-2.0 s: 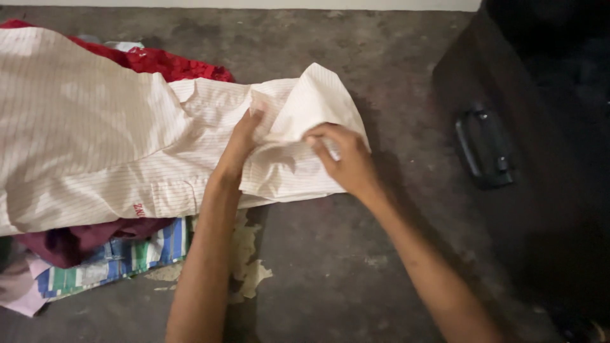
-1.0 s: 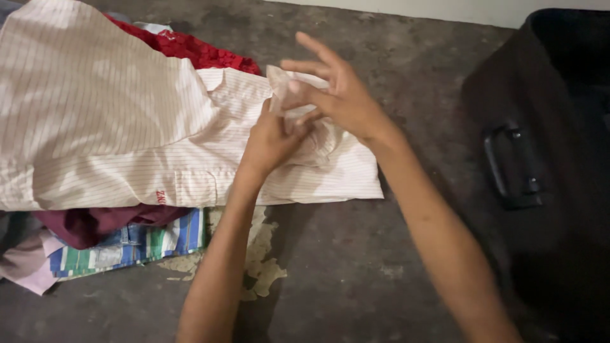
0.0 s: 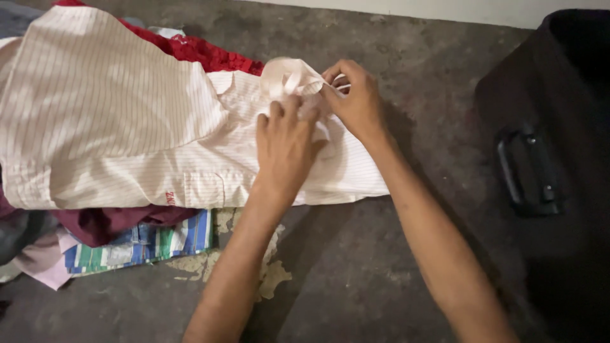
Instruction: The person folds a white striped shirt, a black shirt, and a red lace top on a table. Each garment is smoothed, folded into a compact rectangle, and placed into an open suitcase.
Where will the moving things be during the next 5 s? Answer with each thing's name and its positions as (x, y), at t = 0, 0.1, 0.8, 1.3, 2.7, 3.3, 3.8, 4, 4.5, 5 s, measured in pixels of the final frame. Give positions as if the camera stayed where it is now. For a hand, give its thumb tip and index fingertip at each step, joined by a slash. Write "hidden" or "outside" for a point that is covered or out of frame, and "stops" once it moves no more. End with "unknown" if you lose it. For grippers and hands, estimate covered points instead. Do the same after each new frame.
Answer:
white striped shirt: (191, 131) (191, 129) (189, 130) (191, 130) (240, 134) (243, 133) (243, 136) (244, 136) (281, 136) (306, 135)
left hand: (321, 142)/(315, 117) (306, 137)/(295, 119) (273, 106)/(264, 106) (266, 111)/(246, 94) (349, 105)/(347, 97) (331, 133)/(342, 123) (346, 118)/(326, 123) (339, 125)/(321, 107) (403, 131)/(385, 120) (352, 45)/(390, 65)
right hand: (320, 84)/(327, 77) (320, 79)/(329, 77) (320, 89)/(319, 78) (319, 129)/(318, 105) (368, 137)/(364, 127) (372, 151)/(371, 139) (373, 95)/(378, 80) (407, 107)/(423, 109) (441, 104)/(446, 110) (386, 63)/(396, 40)

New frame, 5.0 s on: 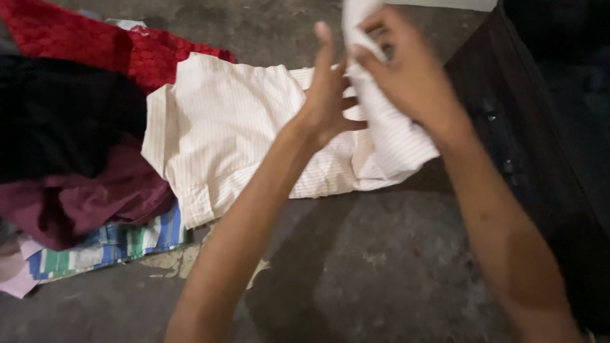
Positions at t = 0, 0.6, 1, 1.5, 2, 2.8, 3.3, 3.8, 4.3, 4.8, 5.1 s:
white striped shirt: (276, 129) (264, 128) (242, 130) (239, 134) (242, 136) (291, 137) (320, 129) (318, 129) (323, 115) (339, 128) (326, 153)
left hand: (315, 32)/(360, 52) (246, 86)/(233, 60) (182, 94)/(170, 58) (237, 119)/(230, 86) (238, 121)/(231, 91) (286, 136)/(275, 108) (252, 101)/(237, 86) (226, 109)/(263, 85) (239, 121)/(247, 103) (255, 19)/(246, 29) (286, 101)/(268, 59)
right hand: (351, 50)/(359, 25) (336, 92)/(337, 79) (303, 119)/(306, 94) (244, 133)/(241, 94) (247, 155)/(247, 107) (344, 153)/(332, 111) (302, 205)/(295, 168) (290, 224)/(281, 174) (369, 163)/(354, 135) (423, 58)/(407, 51) (357, 108)/(367, 72)

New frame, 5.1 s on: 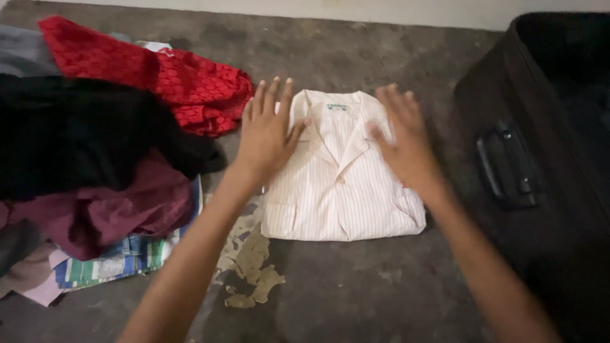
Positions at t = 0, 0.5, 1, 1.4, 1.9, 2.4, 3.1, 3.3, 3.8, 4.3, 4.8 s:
white striped shirt: (341, 171) (334, 170) (332, 174) (330, 172) (335, 172) (332, 172) (338, 172) (351, 165) (525, 81) outside outside
left hand: (304, 121)/(288, 82) (320, 147)/(306, 112) (324, 152)/(328, 119) (321, 150)/(324, 118) (269, 133)/(248, 141) (288, 162)/(271, 157) (290, 151)/(295, 144) (296, 138)/(307, 128) (467, 41)/(465, 30) outside (588, 139)/(579, 121)
right hand: (371, 128)/(381, 95) (339, 165)/(349, 128) (331, 154)/(332, 129) (333, 149)/(341, 123) (395, 157)/(411, 147) (374, 163)/(393, 142) (388, 152)/(412, 113) (406, 140)/(435, 85) outside outside outside

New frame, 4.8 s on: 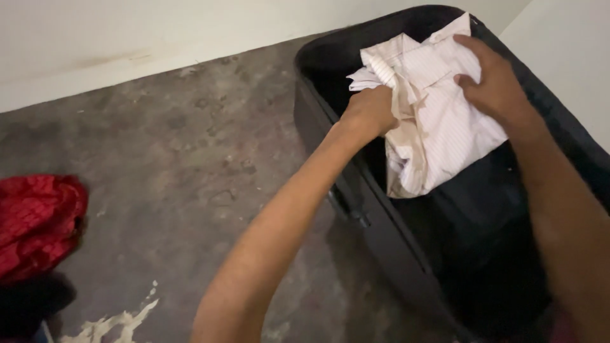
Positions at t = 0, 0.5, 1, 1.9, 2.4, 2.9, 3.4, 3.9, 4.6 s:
white striped shirt: (438, 110) (408, 124) (412, 122) (420, 114) (417, 121) (394, 104) stops
black shirt: (29, 300) (29, 300) (29, 300) (29, 300) (29, 300) (29, 300) (29, 300) outside outside
left hand: (394, 123)/(385, 107) (367, 130)/(364, 122) (377, 138)/(371, 115) (373, 137)/(374, 119) (339, 97)/(338, 51) (211, 152)/(192, 115) (50, 253)/(12, 225) outside outside
right hand: (458, 79)/(460, 37) (422, 100)/(435, 57) (384, 133)/(400, 90) (385, 124)/(405, 83) (368, 114)/(384, 59) (216, 164)/(209, 105) (61, 251)/(8, 227) outside outside

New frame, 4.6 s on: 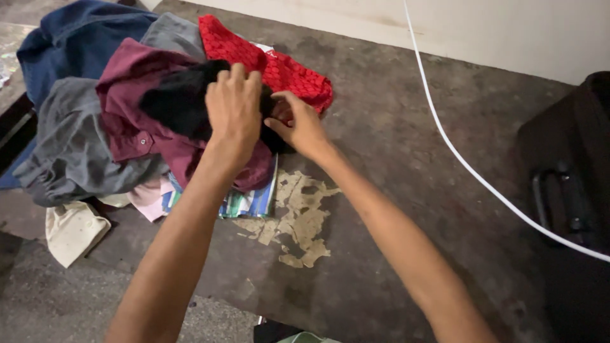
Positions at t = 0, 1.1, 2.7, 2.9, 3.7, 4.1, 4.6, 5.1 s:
black shirt: (205, 105) (399, 161) (365, 130) (385, 129) (376, 185) (371, 198) (362, 193) (370, 193)
red lace top: (267, 67) (267, 67) (267, 67) (267, 67) (267, 67) (267, 67) (253, 60) (289, 60)
left hand: (253, 95)/(255, 87) (353, 134)/(354, 112) unknown
right hand: (269, 123)/(275, 97) (420, 133)/(436, 109) (463, 171)/(443, 164) (487, 128)/(487, 110) (406, 211)/(421, 174) (435, 166)/(443, 144) (451, 142)/(456, 139) (462, 135)/(469, 125)

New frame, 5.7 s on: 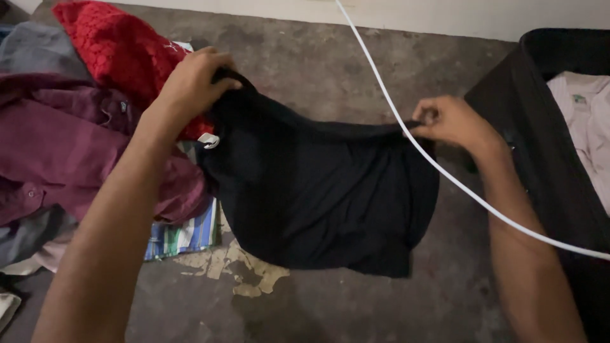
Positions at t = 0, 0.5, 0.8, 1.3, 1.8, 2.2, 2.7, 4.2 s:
black shirt: (319, 191) (318, 192) (318, 191) (330, 172) (323, 167) (323, 169) (325, 170) (319, 163)
left hand: (238, 82)/(230, 65) (220, 139)/(222, 134) (233, 115)/(235, 95) (224, 109)/(215, 93) (296, 164)/(289, 129) (265, 164)/(249, 131) (237, 127)/(231, 118) (348, 197)/(345, 193)
right hand: (415, 129)/(421, 115) (424, 190)/(423, 172) (411, 157)/(421, 144) (436, 111)/(443, 97) (371, 151)/(385, 118) (414, 139)/(433, 112) (449, 126)/(458, 107) (377, 213)/(376, 193)

